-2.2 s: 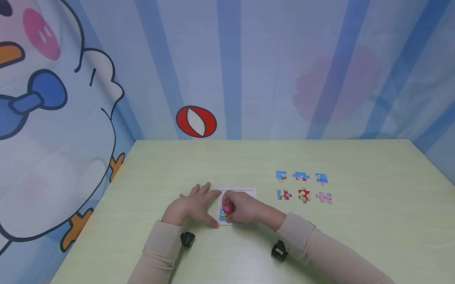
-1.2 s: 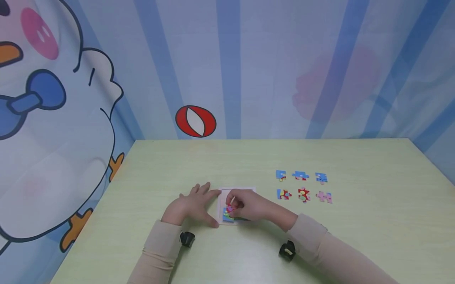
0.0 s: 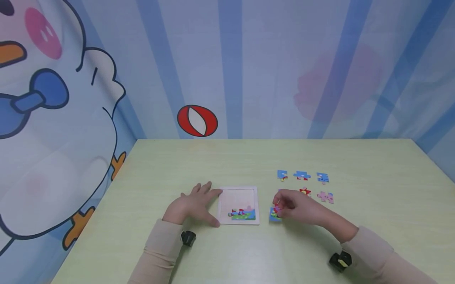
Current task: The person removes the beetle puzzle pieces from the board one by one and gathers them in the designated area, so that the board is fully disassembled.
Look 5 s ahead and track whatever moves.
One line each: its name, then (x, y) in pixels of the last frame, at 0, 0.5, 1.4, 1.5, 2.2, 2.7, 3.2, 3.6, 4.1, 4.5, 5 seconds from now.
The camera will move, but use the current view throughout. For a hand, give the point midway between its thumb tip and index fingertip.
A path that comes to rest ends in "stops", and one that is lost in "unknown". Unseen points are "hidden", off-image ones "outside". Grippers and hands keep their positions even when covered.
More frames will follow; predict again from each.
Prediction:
blue and magenta corner puzzle piece: (276, 213) (282, 216) (287, 215) stops
right hand: (272, 205) (278, 207) (281, 206) (281, 206) (280, 204) (269, 200) (251, 200) (240, 202) (234, 205) stops

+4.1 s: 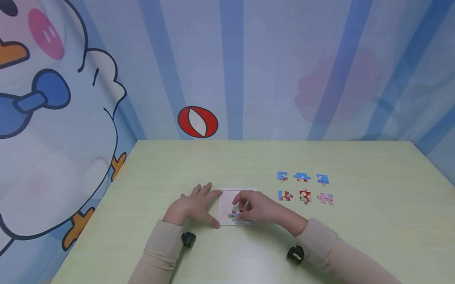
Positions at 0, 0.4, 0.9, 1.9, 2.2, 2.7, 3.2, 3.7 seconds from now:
green and red edge puzzle piece: (235, 215) (235, 215) (236, 215) (236, 215) (236, 215) (235, 215) (236, 215) (246, 211)
right hand: (234, 206) (234, 208) (234, 210) (234, 212) (234, 211) (235, 208) (235, 207) (243, 204)

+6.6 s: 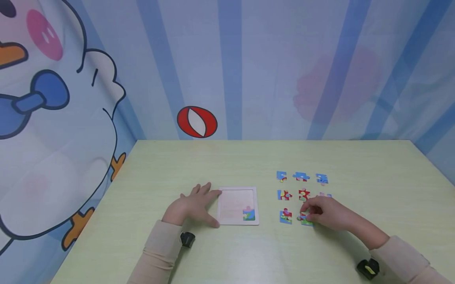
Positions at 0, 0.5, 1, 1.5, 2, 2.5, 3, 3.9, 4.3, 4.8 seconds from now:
right hand: (297, 211) (297, 210) (291, 204) (278, 201) (261, 200) (248, 203) (244, 207) (243, 210) stops

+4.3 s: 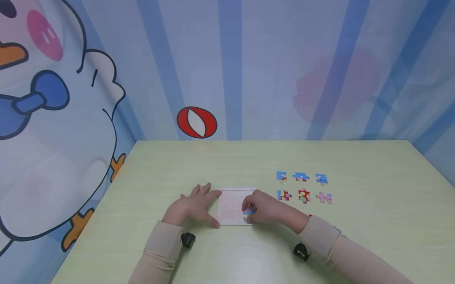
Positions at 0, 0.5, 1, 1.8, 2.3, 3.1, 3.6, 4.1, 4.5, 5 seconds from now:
blue, green and pink corner puzzle piece: (248, 213) (248, 212) (248, 212) (248, 214) (259, 211) (298, 209) (319, 216) (331, 218) (332, 220) hidden
right hand: (244, 211) (243, 211) (243, 210) (244, 207) (255, 204) (289, 202) (309, 209) (321, 210) (321, 211) unknown

